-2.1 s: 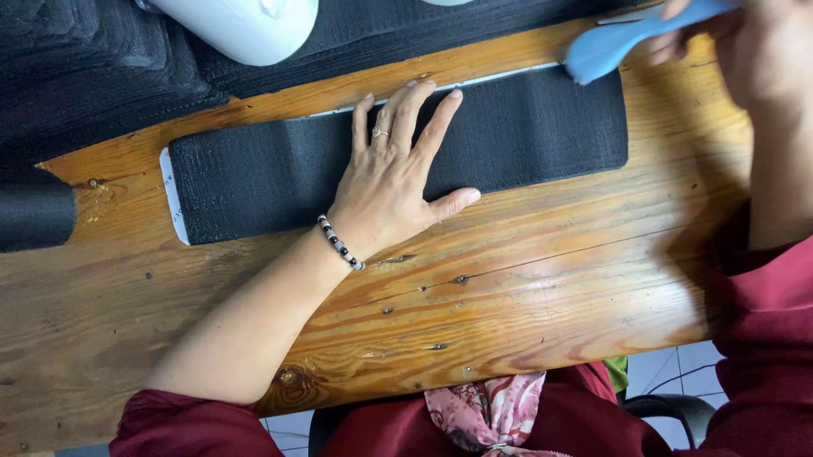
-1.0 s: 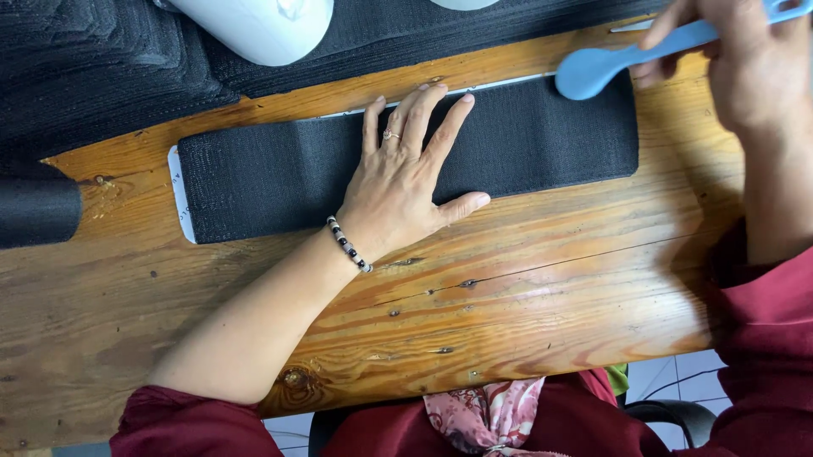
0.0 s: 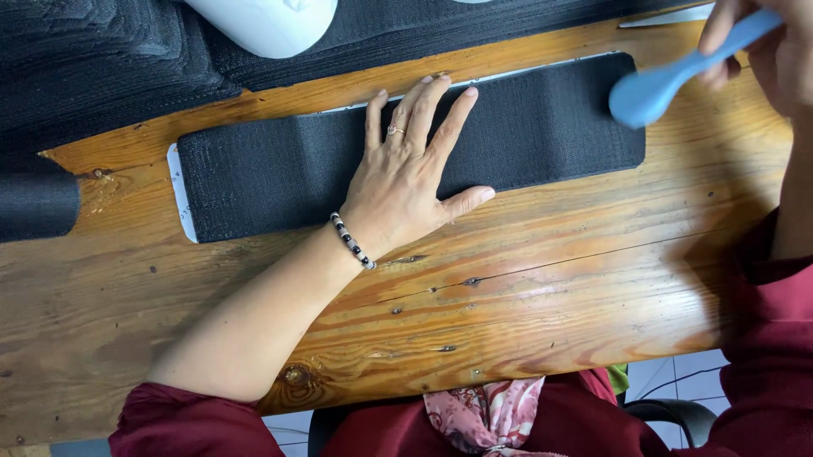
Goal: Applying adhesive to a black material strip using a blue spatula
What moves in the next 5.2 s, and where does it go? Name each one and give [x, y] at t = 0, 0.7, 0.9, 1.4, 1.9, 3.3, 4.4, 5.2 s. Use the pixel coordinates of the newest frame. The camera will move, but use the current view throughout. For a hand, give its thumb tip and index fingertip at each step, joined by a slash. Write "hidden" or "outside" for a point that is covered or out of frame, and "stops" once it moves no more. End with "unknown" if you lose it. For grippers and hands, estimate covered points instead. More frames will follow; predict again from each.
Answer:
blue plastic brush: [701, 58] [644, 41] [647, 57] [675, 46] [660, 51] [631, 68] [647, 103] [661, 33]
right hand: outside/[710, 51] outside/[619, 56] [663, 0]/[614, 58] outside/[649, 48] outside/[629, 56] [650, 17]/[598, 76] [636, 52]/[617, 109] outside/[627, 38]

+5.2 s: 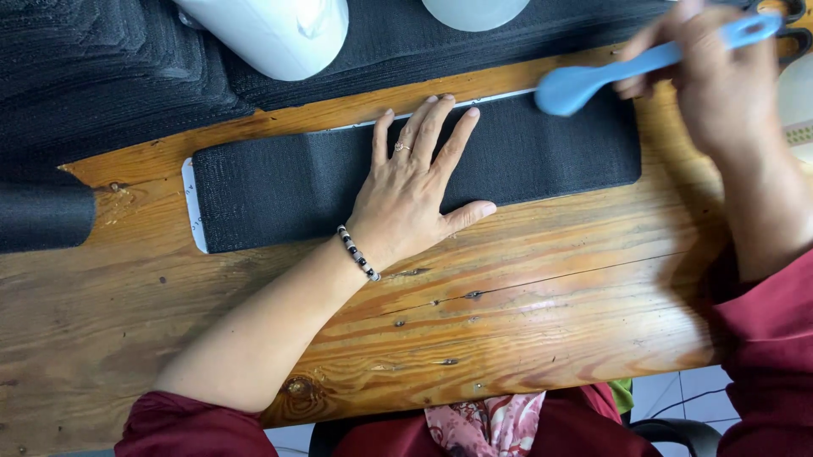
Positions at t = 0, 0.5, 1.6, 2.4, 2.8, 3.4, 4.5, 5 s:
blue plastic brush: [653, 60] [650, 67] [654, 88] [659, 66] [667, 53] [646, 82] [644, 74] [687, 58]
right hand: outside/[621, 64] [668, 10]/[618, 69] [684, 43]/[644, 91] [689, 45]/[667, 54] [704, 31]/[687, 38] [660, 64]/[654, 89] [665, 49]/[656, 84] [713, 34]/[691, 62]

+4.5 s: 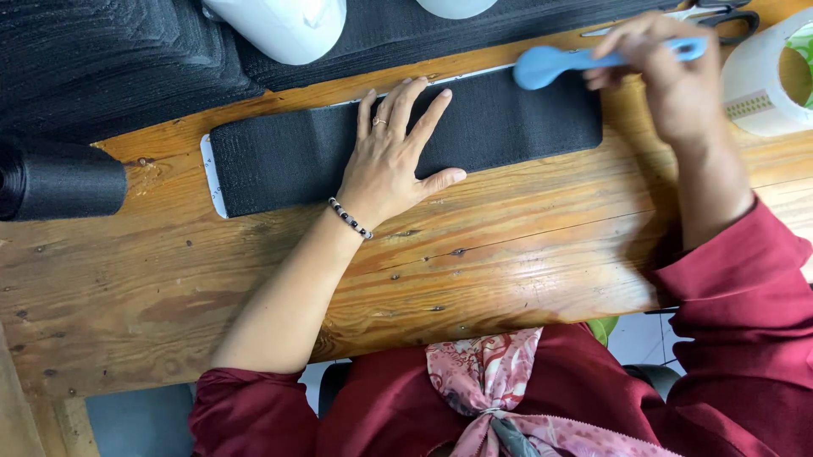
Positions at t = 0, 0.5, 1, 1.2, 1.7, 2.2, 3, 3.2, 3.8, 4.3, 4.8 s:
blue plastic brush: [607, 57] [646, 42] [663, 36] [592, 62] [681, 35] [564, 73] [619, 54] [609, 52] [575, 75] [655, 43] [695, 46]
right hand: [624, 35]/[618, 66] [667, 21]/[649, 45] [699, 9]/[681, 27] [608, 41]/[584, 57] [715, 12]/[689, 24] [574, 52]/[553, 74] [644, 26]/[634, 60] [629, 33]/[602, 53] [587, 57]/[564, 72] [682, 26]/[689, 69] [730, 16]/[703, 44]

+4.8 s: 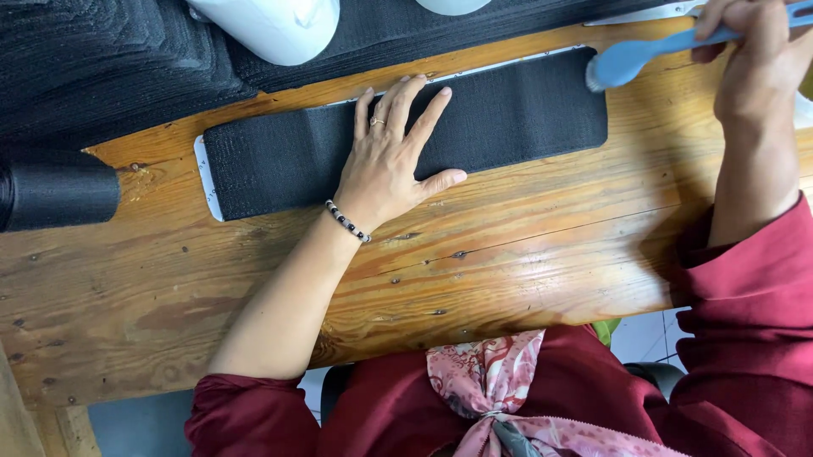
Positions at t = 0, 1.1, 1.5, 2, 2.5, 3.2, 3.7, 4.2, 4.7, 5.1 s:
blue plastic brush: [700, 38] [657, 79] [647, 48] [697, 26] [645, 38] [643, 38] [623, 58] [703, 12] [644, 37] [641, 49]
right hand: [736, 6]/[708, 35] [668, 20]/[651, 77] [690, 6]/[650, 49] outside/[701, 21] outside/[643, 36] outside/[646, 33] [654, 13]/[621, 58] outside/[711, 11] outside/[644, 35] [693, 4]/[649, 48]

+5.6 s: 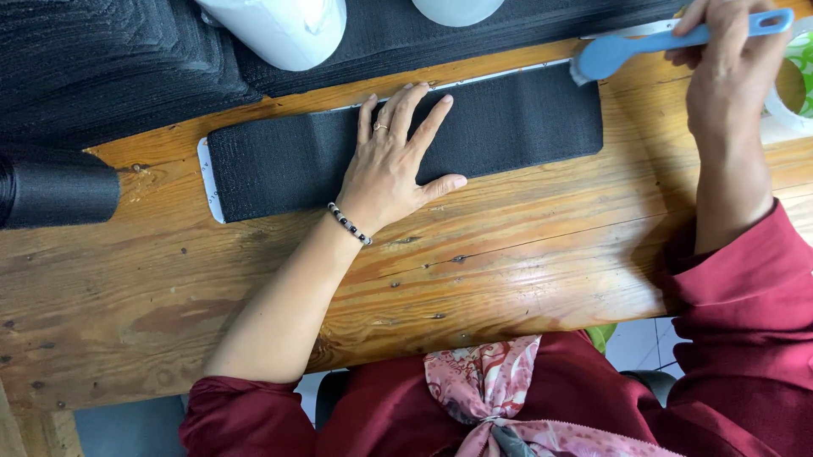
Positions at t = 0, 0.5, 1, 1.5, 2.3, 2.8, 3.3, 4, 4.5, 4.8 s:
blue plastic brush: [680, 38] [603, 68] [614, 68] [668, 44] [681, 45] [682, 55] [645, 83] [646, 75] [599, 92] [669, 51]
right hand: outside/[680, 35] [638, 18]/[597, 64] [652, 37]/[625, 65] outside/[664, 41] outside/[690, 42] outside/[680, 52] [673, 23]/[638, 74] [673, 19]/[639, 69] [622, 41]/[592, 89] outside/[669, 45]

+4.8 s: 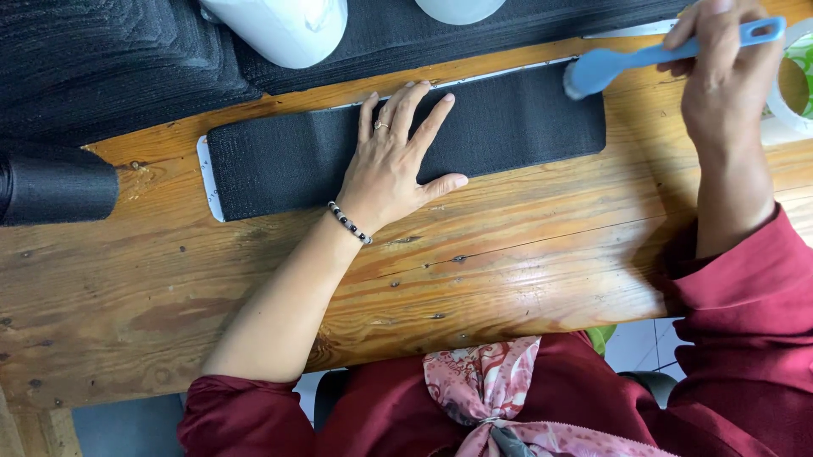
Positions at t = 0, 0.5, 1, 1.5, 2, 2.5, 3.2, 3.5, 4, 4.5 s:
blue plastic brush: [672, 51] [600, 69] [594, 87] [635, 53] [658, 47] [622, 63] [624, 71] [688, 43] [659, 85] [637, 105]
right hand: outside/[671, 44] [636, 19]/[601, 63] [616, 52]/[590, 85] [679, 20]/[638, 48] outside/[647, 50] [664, 9]/[614, 60] [659, 15]/[608, 67] outside/[686, 43] [673, 34]/[644, 84] [644, 51]/[621, 107]

